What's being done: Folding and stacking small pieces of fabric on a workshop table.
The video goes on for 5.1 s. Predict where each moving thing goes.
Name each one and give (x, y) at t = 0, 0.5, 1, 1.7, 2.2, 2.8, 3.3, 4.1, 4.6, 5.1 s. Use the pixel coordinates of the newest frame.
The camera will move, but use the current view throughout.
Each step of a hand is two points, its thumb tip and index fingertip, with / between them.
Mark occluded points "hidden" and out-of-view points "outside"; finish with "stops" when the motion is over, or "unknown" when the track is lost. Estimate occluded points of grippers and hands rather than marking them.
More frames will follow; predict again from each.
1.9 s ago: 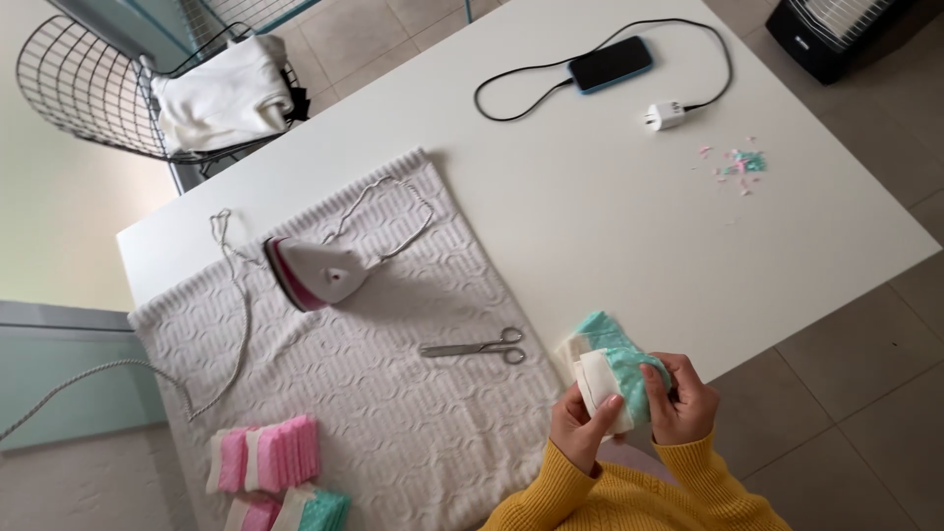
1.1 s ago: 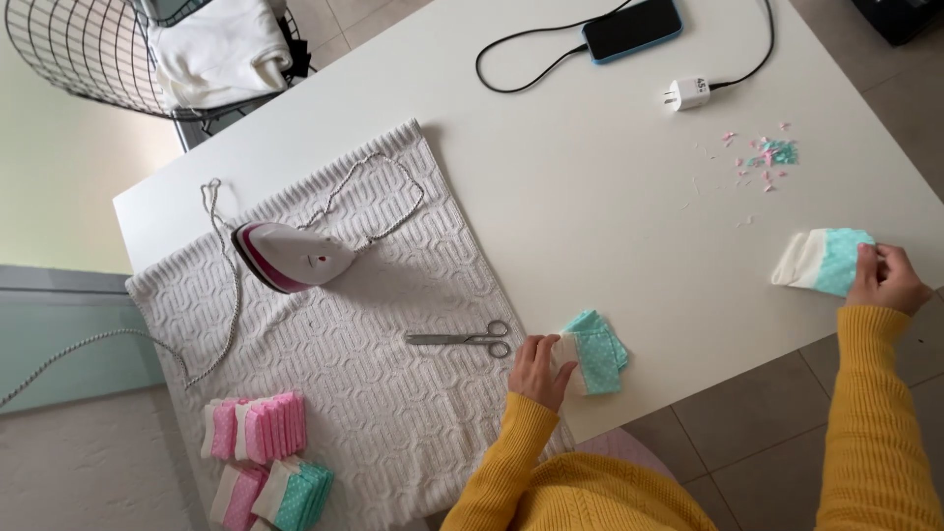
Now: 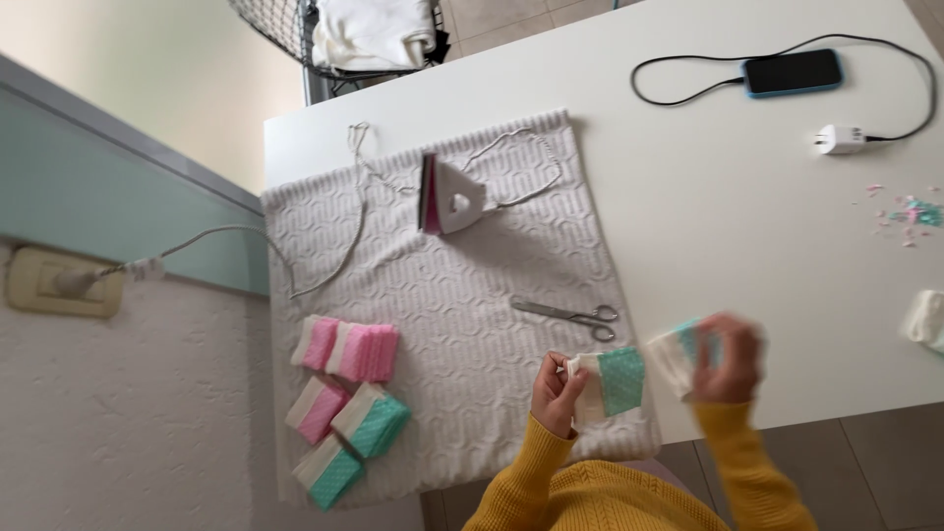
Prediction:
teal and cream fabric pouch: (608, 383) (529, 409) (486, 402) (477, 396) (485, 418) (529, 414) (524, 400) (526, 386) (526, 392) (515, 375)
left hand: (582, 370)/(571, 370) (504, 387)/(516, 381) (495, 395)/(500, 387) (478, 395)/(463, 393) (482, 399)/(458, 397) (526, 432)/(525, 423) (487, 390)/(508, 401) (488, 382)/(515, 379) (495, 395)/(506, 411) (461, 396)/(448, 375)
right hand: (701, 330)/(706, 325) (551, 376)/(554, 372) (491, 417)/(507, 392) (504, 428)/(499, 423) (510, 430)/(511, 425) (528, 381)/(529, 361) (563, 378)/(540, 401) (568, 359)/(555, 389) (558, 360)/(559, 386) (557, 356)/(538, 378)

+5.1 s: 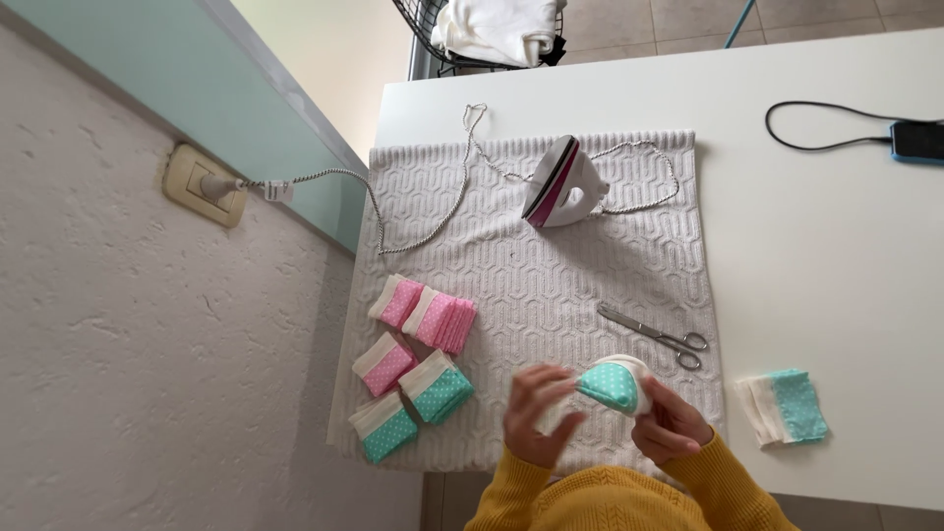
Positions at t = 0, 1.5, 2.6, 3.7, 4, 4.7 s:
teal and cream fabric pouch: (614, 383) (594, 401) (606, 396) (439, 411) (385, 429) (386, 428)
left hand: (570, 389)/(562, 365) (592, 391)/(586, 383) (586, 399)/(574, 379) (417, 401)/(418, 409) (359, 419)/(360, 430) (413, 409)/(392, 388)
right hand: (652, 377)/(631, 393) (613, 389)/(615, 373) (617, 391)/(615, 377) (458, 397)/(460, 383) (398, 412)/(402, 394) (699, 422)/(704, 408)

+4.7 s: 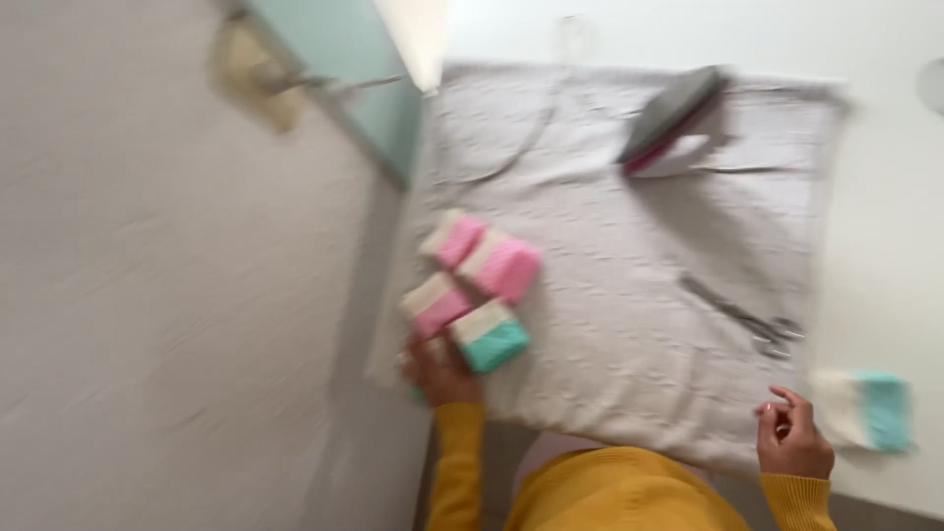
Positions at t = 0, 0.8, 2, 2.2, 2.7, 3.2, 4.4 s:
teal and cream fabric pouch: hidden hidden (687, 361) (689, 360) (687, 355) (671, 352) (664, 360)
small pile of teal and cream fabric pouches: (863, 410) (843, 394) hidden hidden hidden hidden (844, 418)
left hand: (457, 353)/(438, 330) (666, 399)/(665, 368) (671, 370)/(675, 364) (673, 370)/(677, 368) (666, 363)/(672, 354) (663, 340)/(655, 334) (646, 373)/(653, 374)
right hand: (767, 401)/(776, 388) (840, 399)/(873, 393) (690, 380)/(691, 371) (682, 378)/(685, 366) (683, 377)/(686, 368) (665, 369)/(673, 355) (667, 356)/(668, 336)

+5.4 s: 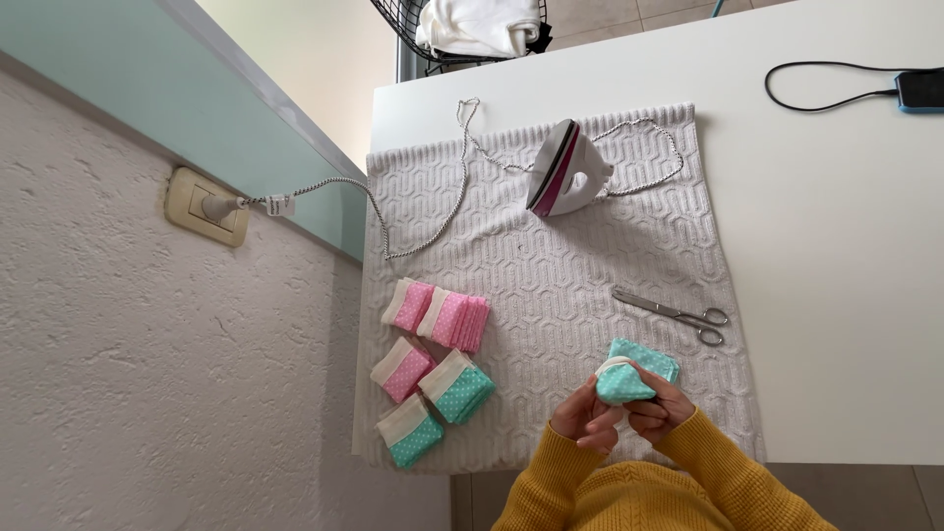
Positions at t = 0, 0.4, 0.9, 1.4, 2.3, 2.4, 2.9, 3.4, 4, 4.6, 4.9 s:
teal and cream fabric pouch: (622, 382) (614, 385) (614, 390) (608, 372) (597, 391) (598, 390) (588, 393) (573, 390) (453, 392) (457, 377) (457, 377)
left hand: (587, 378)/(611, 391) (576, 372)/(594, 384) (581, 375)/(602, 379) (600, 394)/(592, 387) (569, 378)/(576, 384) (567, 377)/(575, 383) (582, 396)/(584, 384) (593, 405)/(582, 379) (445, 381)/(448, 392) (473, 368)/(445, 347) (479, 367)/(444, 348)
right hand: (640, 366)/(624, 369) (640, 370)/(629, 398) (646, 379)/(634, 401) (618, 394)/(608, 369) (629, 378)/(629, 365) (640, 378)/(634, 370) (619, 400)/(614, 385) (615, 376)/(598, 366) (474, 365)/(481, 360) (533, 369)/(531, 360) (640, 398)/(648, 388)

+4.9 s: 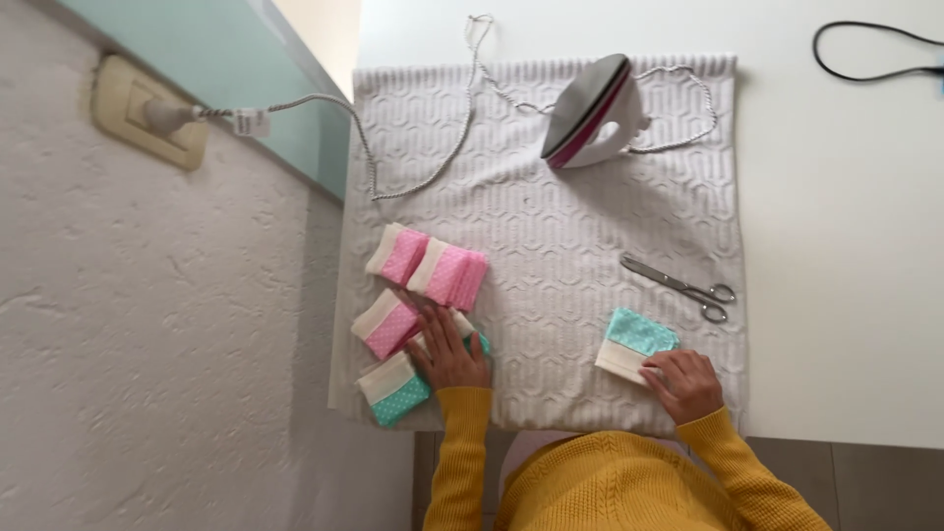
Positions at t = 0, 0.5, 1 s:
left hand: (476, 331)/(440, 308) (608, 371)/(596, 353) (618, 352)/(610, 361)
right hand: (640, 372)/(649, 363) (642, 374)/(648, 365) (631, 356)/(653, 342)

